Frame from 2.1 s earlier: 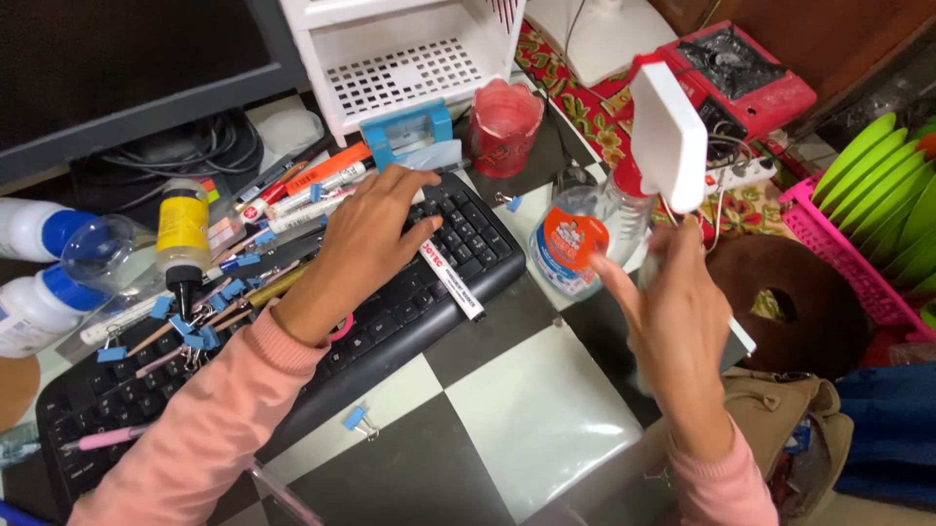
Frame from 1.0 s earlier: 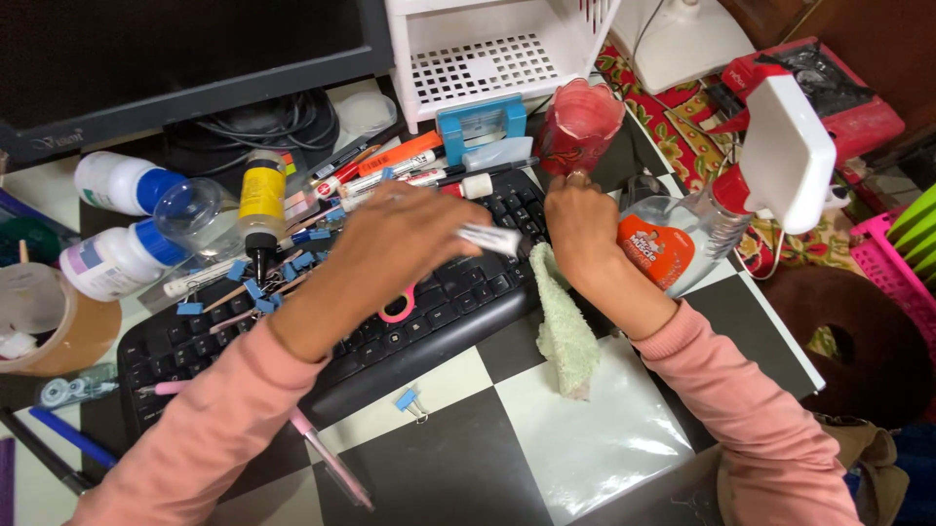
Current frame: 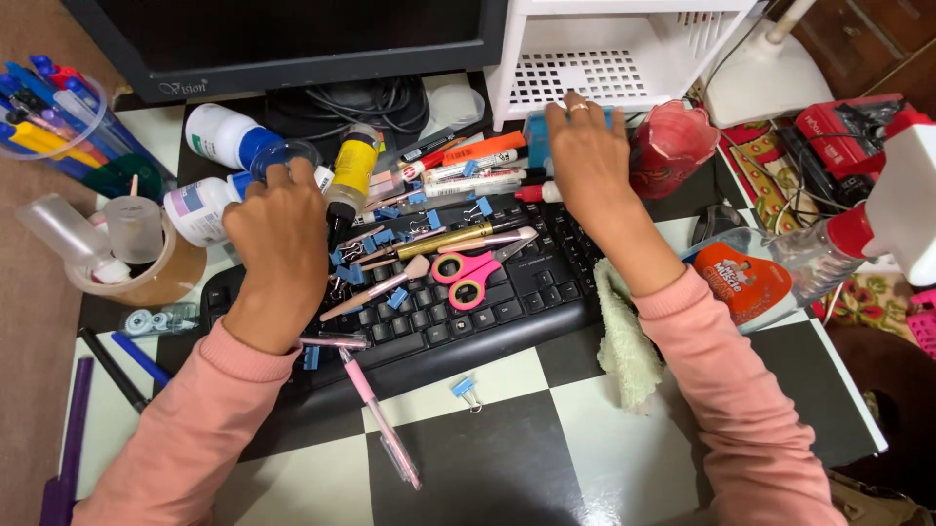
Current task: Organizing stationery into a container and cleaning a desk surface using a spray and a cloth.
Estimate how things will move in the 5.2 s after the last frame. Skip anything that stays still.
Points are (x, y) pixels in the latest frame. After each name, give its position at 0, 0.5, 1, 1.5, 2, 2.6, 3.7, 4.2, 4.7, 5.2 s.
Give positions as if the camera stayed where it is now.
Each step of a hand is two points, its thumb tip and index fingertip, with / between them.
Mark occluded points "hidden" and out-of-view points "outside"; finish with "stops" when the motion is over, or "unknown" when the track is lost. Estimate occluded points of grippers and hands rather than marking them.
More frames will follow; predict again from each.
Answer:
white marker with black cap: (320, 180) (305, 193) (282, 213) (246, 245) (246, 245) (246, 245) hidden hidden hidden hidden
blue plastic box with pale lid: (563, 142) (516, 124) (386, 190) (391, 181) stops
small translucent plastic bottle: (560, 154) (560, 154) (560, 154) (560, 154) (560, 154) (560, 154) (560, 154) (526, 154) (413, 173) (420, 160)
gold marker: (443, 238) (443, 238) (443, 238) (443, 238) (443, 238) (426, 247) (323, 185) (311, 192) (308, 196) (309, 180)
left hand: (290, 199)/(292, 191) (343, 188)/(334, 161) (357, 210)/(374, 150) (406, 244)/(404, 188) (435, 264)/(433, 228) (400, 264)/(390, 251) (310, 225)/(285, 222) (303, 234)/(284, 221) (297, 239)/(277, 213) (318, 237)/(304, 207)
right hand: (570, 144)/(555, 111) (537, 126)/(533, 116) (409, 176)/(392, 158) (525, 154)/(546, 129) (532, 148)/(537, 141) (485, 158)/(488, 149) (434, 190)/(430, 156) (546, 159)/(537, 135) (432, 188)/(415, 147) (634, 127)/(659, 97)

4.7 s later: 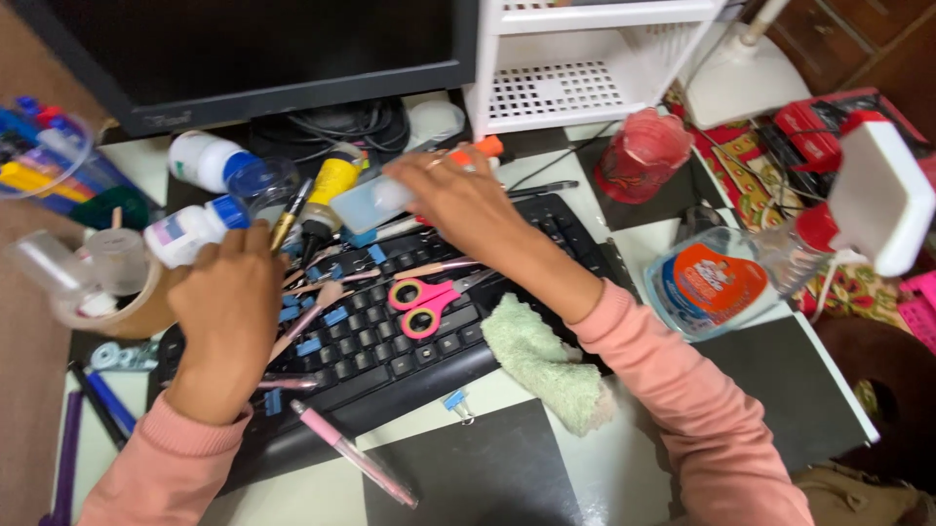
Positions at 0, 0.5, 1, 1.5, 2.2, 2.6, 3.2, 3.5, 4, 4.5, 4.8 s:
small translucent plastic bottle: (395, 190) (409, 170) stops
red scalloped pen holder: (642, 155) (659, 148) (610, 141) (312, 187) (256, 196) (247, 198) (234, 210) (234, 216) (240, 215) (250, 212) (250, 212)
gold marker: (290, 216) (286, 201) (288, 198) (271, 288) stops
left hand: (281, 258)/(260, 234) (300, 257)/(285, 228) (309, 255)/(293, 225) (288, 259)/(221, 177) (270, 256)/(240, 214) (246, 243)/(231, 226) (215, 247)/(198, 226) (220, 259)/(188, 234) (204, 257)/(177, 226) (380, 311)/(381, 263) (519, 353)/(528, 318)
right hand: (413, 204)/(394, 165) (612, 137)/(634, 108) (603, 132)/(610, 114) (344, 211)/(328, 189) (299, 214)/(276, 198) (283, 233)/(259, 205) (261, 230)/(233, 189) (249, 230)/(210, 178) (279, 221)/(252, 165) (490, 273)/(487, 252) (869, 344)/outside

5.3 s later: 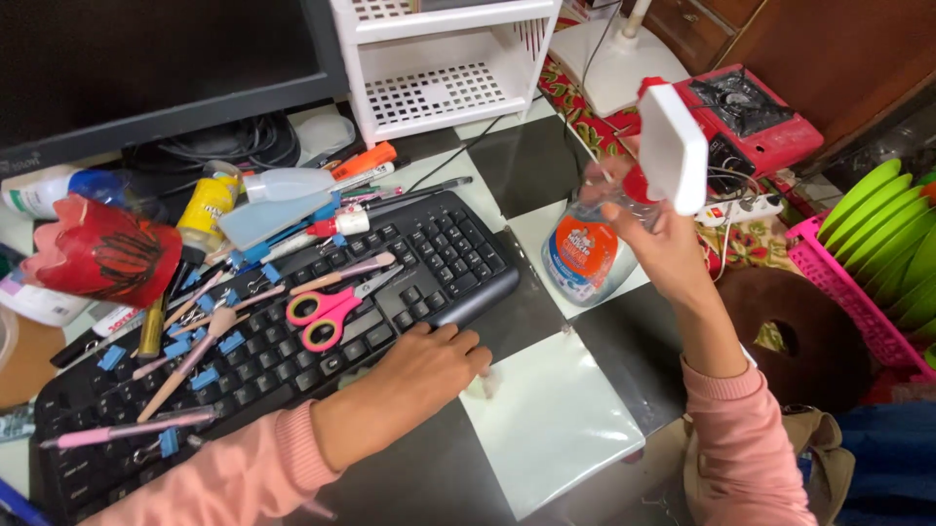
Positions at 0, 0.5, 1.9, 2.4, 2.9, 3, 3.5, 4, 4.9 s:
light green cloth: (475, 383) (442, 372) (417, 348) (405, 321) (369, 307) (377, 311) (492, 282) (527, 179) (490, 167)
Mr Muscle spray bottle: (603, 231) (629, 271) (587, 249) (520, 302) (381, 403) (367, 413) (398, 402) stops
left hand: (460, 374)/(469, 369) (483, 297)/(477, 290) (448, 281)/(444, 267) (434, 242)/(424, 234) (379, 220)/(368, 228) (392, 223)/(380, 232) (473, 227)/(473, 210) (411, 212)/(407, 195) (339, 199)/(341, 195)
right hand: (606, 210)/(625, 142) (628, 203)/(607, 172) (567, 175)/(560, 176) (516, 197)/(487, 186) (426, 297)/(409, 325) (418, 322)/(405, 327) (484, 259)/(458, 233) (519, 183)/(524, 160) (481, 199)/(464, 170)

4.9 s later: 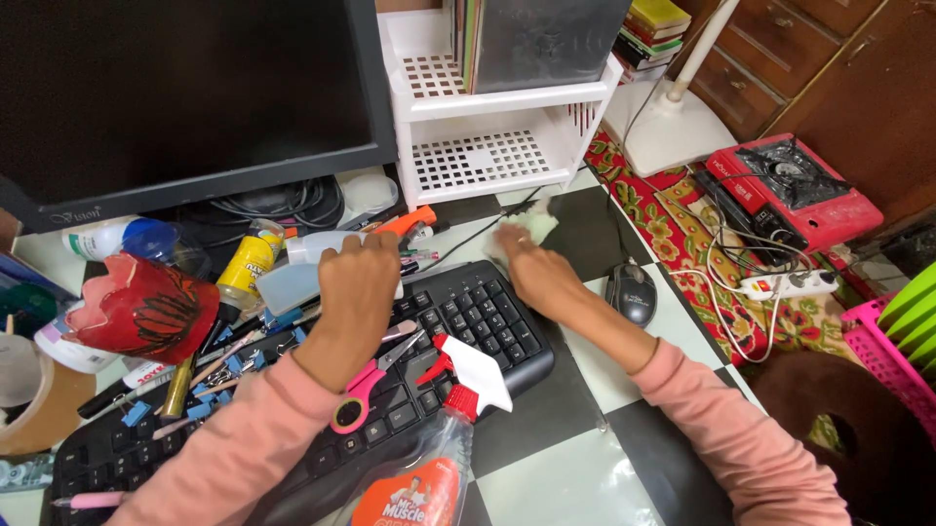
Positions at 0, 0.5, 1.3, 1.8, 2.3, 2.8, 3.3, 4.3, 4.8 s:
light green cloth: (529, 229) (556, 226) (544, 202) (501, 246) (511, 215) (527, 227) (473, 226) (566, 222) (532, 210)
left hand: (377, 259)/(380, 255) (436, 255)/(441, 243) (461, 223)/(465, 215) (461, 223)/(463, 213) (457, 223)/(459, 210) (454, 215)/(444, 194) (453, 213)/(447, 192) (459, 219)/(454, 197) (458, 218)/(454, 197)
right hand: (518, 261)/(502, 231) (543, 259)/(536, 221) (522, 226)/(529, 197) (501, 255)/(475, 234) (494, 243)/(494, 211) (533, 259)/(507, 231) (482, 235)/(481, 203) (534, 240)/(552, 236) (527, 240)/(518, 212)

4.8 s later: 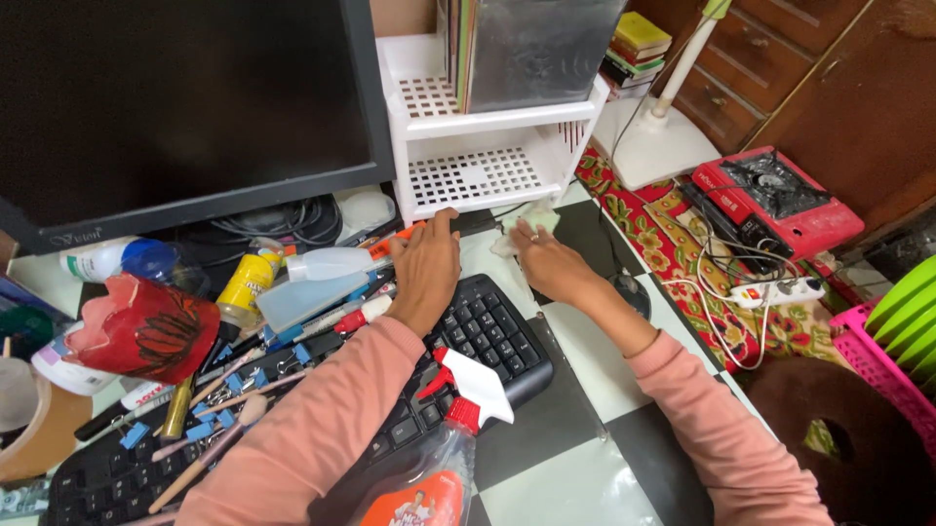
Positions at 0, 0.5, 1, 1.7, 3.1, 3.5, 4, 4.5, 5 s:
light green cloth: (529, 226) (505, 221) (473, 223) (472, 219) (566, 224) (578, 249) (575, 201) (575, 230) (618, 221)
black wired mouse: (630, 298) (630, 298) (630, 298) (630, 298) (630, 298) (630, 298) (630, 298) (630, 298) (625, 274)
left hand: (456, 238)/(452, 217) (453, 236)/(449, 213) (452, 235)/(448, 213) (452, 235)/(449, 214) (462, 240)/(464, 228) (466, 246)/(470, 232) (470, 247)/(477, 233) (607, 334)/(630, 319) (619, 311)/(641, 295)
right hand: (525, 257)/(516, 229) (505, 249)/(494, 218) (473, 253)/(464, 245) (476, 257)/(454, 245) (568, 254)/(557, 221) (589, 284)/(570, 248) (585, 231)/(561, 199) (591, 251)/(565, 231) (638, 220)/(622, 206)

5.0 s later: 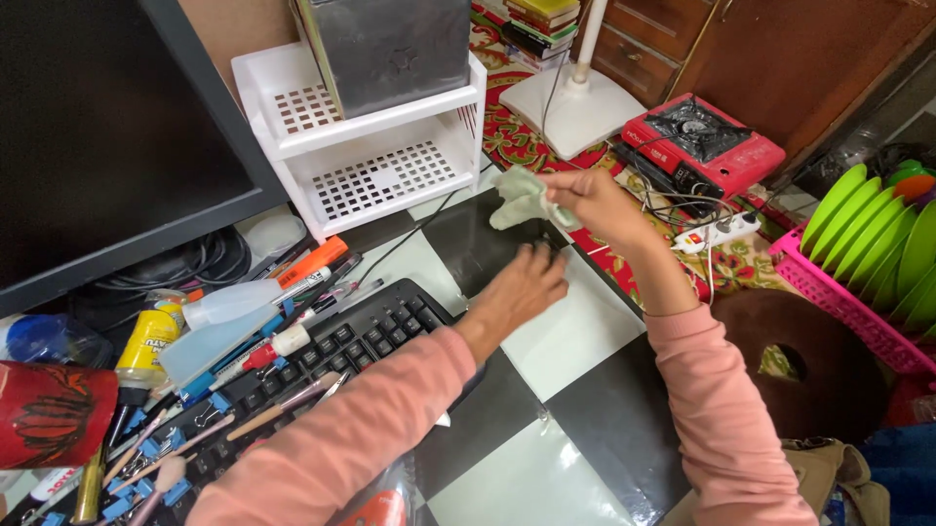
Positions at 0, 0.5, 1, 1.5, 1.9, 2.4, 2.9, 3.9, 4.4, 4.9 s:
light green cloth: (526, 200) (528, 244) (507, 189) (516, 234) (513, 193) (500, 162) (519, 169) (486, 132) (469, 168) hidden
black wired mouse: (543, 251) (461, 224) (447, 226) (450, 232) (456, 238) (456, 236) (471, 239) (481, 230) (476, 221) (471, 223)
left hand: (542, 290)/(561, 271) (454, 250)/(479, 217) (443, 229)/(456, 211) (454, 248)/(465, 213) (482, 272)/(477, 221) (479, 272)/(478, 225) (473, 277)/(490, 234) (493, 255)/(497, 218) (494, 242)/(490, 211) (489, 243)/(486, 209)
right hand: (544, 196)/(529, 184) (537, 269)/(531, 247) (481, 230)/(500, 198) (502, 280)/(510, 241) (503, 225)/(503, 195) (496, 195)/(487, 168) (539, 177)/(525, 171) (503, 136)/(488, 118) (473, 177)/(474, 172) (445, 137)/(452, 135)

